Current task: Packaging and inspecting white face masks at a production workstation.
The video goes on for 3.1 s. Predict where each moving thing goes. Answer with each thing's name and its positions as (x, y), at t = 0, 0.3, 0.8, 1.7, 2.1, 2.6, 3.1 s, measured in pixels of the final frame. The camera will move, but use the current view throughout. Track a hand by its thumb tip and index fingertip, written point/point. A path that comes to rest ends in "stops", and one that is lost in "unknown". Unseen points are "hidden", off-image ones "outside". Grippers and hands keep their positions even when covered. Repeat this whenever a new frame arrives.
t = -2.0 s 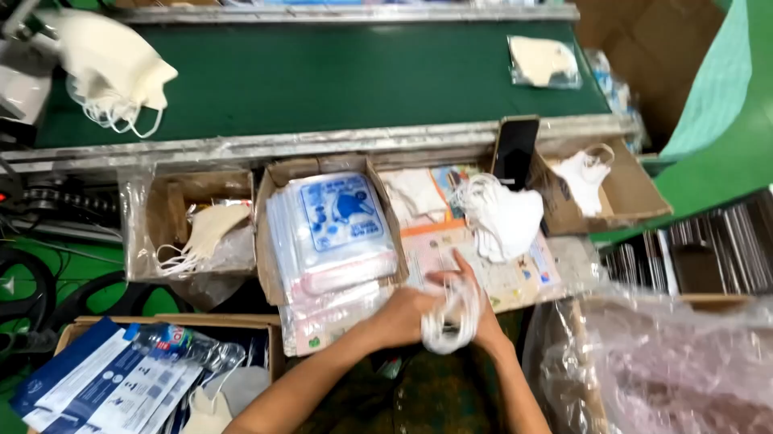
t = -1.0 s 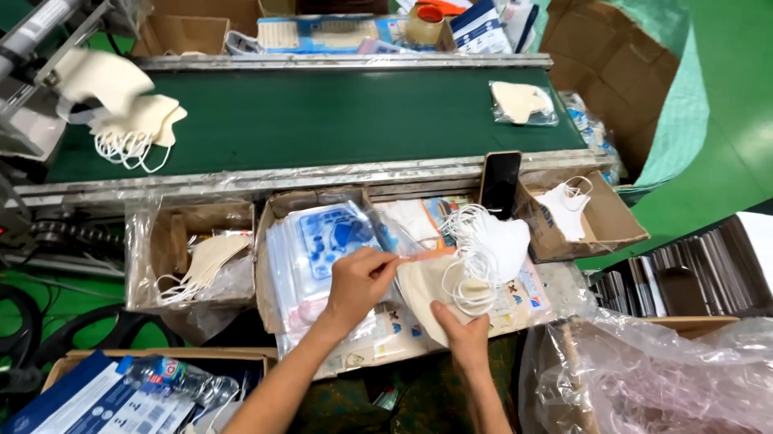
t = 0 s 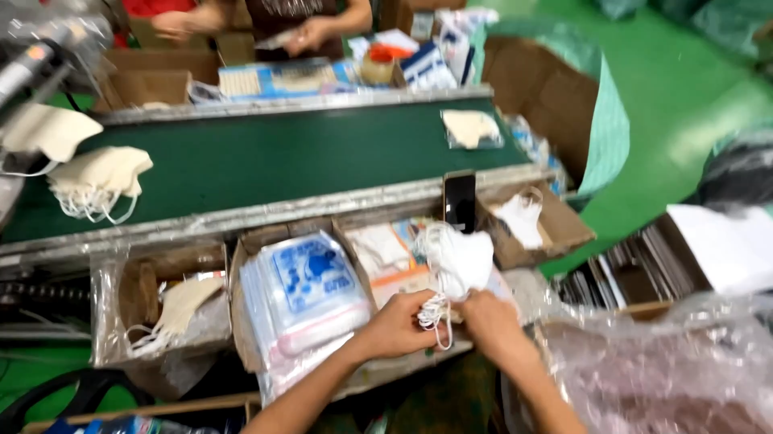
stack of cream face masks: (440, 316) (439, 318) (437, 346) (445, 365) (437, 340) (442, 349) (432, 367)
clear plastic bag with blue print: (435, 323) (437, 321) (439, 346) (446, 351) (437, 326) (441, 336) (433, 357)
left hand: (444, 337)/(450, 320) (436, 352)/(447, 274) (438, 339)/(448, 310) (449, 342)/(455, 290) (430, 316)/(422, 270) (433, 324)/(437, 283) (379, 296)/(385, 304)
right hand: (456, 325)/(450, 304) (452, 338)/(449, 316) (458, 338)/(461, 320) (461, 294)/(465, 285) (643, 387)/(653, 374) (482, 323)/(467, 310) (487, 324)/(480, 330)

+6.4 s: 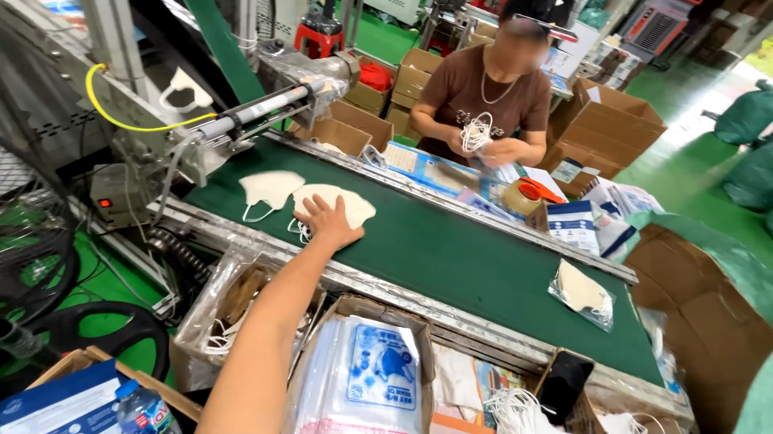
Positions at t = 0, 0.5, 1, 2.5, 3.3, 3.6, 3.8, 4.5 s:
stack of cream face masks: (332, 207) (453, 339) outside outside outside outside outside outside
clear plastic bag with blue print: (380, 368) (380, 368) (380, 368) (380, 368) (383, 367) (405, 390) outside outside
left hand: (359, 231)/(338, 195) (427, 334)/(444, 309) outside/(428, 420) outside (403, 382)/(403, 380) outside outside outside

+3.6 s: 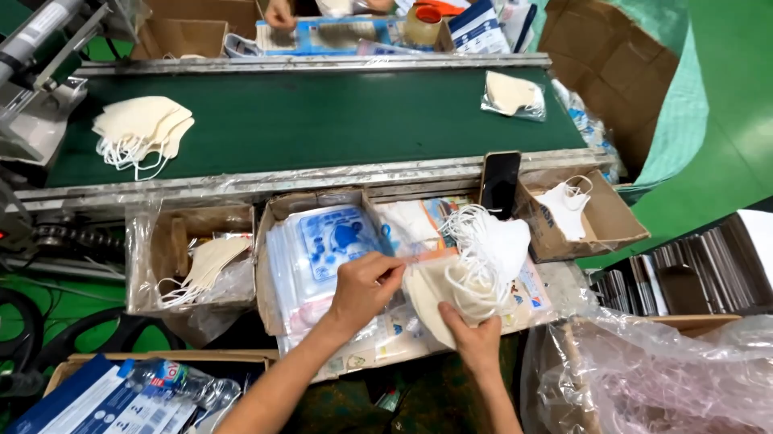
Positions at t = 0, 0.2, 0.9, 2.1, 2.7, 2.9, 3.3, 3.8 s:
stack of cream face masks: (449, 295) (466, 291) (466, 303) (466, 350) (474, 329) (480, 335) (465, 364) (433, 289)
clear plastic bag with blue print: (344, 247) (423, 282) (464, 311) (469, 337) (473, 318) (480, 325) (464, 357) (434, 284)
left hand: (402, 269)/(402, 263) (417, 279)/(423, 268) (467, 340)/(485, 295) (471, 331)/(488, 281) (469, 316)/(472, 267) (474, 322)/(477, 273) (423, 305)/(444, 294) (377, 252)/(370, 234)
right hand: (442, 309)/(449, 293) (455, 308)/(460, 290) (470, 333)/(475, 310) (496, 286)/(503, 281) (592, 355)/(610, 323) (548, 355)/(558, 307) (530, 337)/(513, 315) (482, 265)/(498, 278)

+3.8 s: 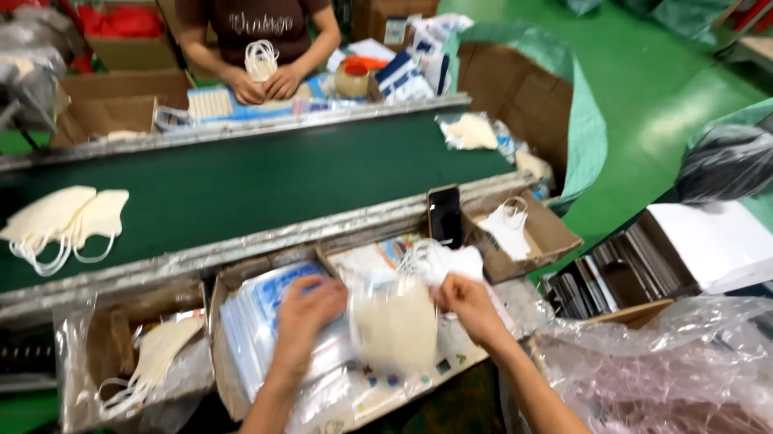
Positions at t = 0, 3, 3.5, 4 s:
stack of cream face masks: (68, 217) (134, 197) (324, 320) (436, 327)
left hand: (331, 299)/(322, 281) (178, 210)/(143, 183) (351, 314)/(349, 285) (355, 354)/(358, 326)

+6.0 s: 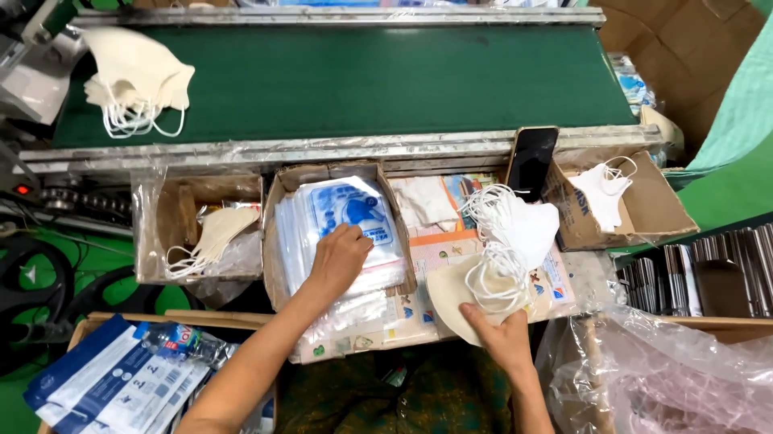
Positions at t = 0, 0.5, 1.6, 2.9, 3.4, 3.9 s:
stack of cream face masks: (477, 298) (451, 287) (469, 293) (468, 322) (463, 308) (459, 333)
clear plastic bag with blue print: (350, 221) (355, 224) (467, 298) (464, 311) (460, 298) (456, 325)
left hand: (368, 243)/(364, 247) (412, 253)/(413, 247) (476, 317)/(485, 285) (464, 300)/(478, 257) (463, 284)/(467, 235) (434, 313)/(454, 280)
right hand: (463, 309)/(469, 298) (444, 298)/(449, 281) (478, 309)/(473, 296) (637, 316)/(656, 303) unknown

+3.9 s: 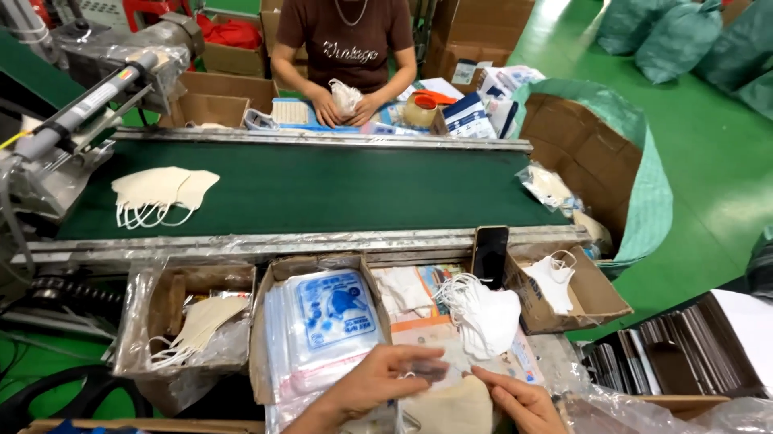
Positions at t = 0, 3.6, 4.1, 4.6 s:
stack of cream face masks: (163, 189) (290, 183) (473, 376) (487, 341)
left hand: (425, 383)/(440, 351) (287, 207)/(288, 186) (416, 356)/(424, 311) (460, 406)/(449, 363)
right hand: (496, 392)/(478, 372) (460, 346)/(455, 349) (498, 375)/(486, 341) (478, 370)/(494, 345)

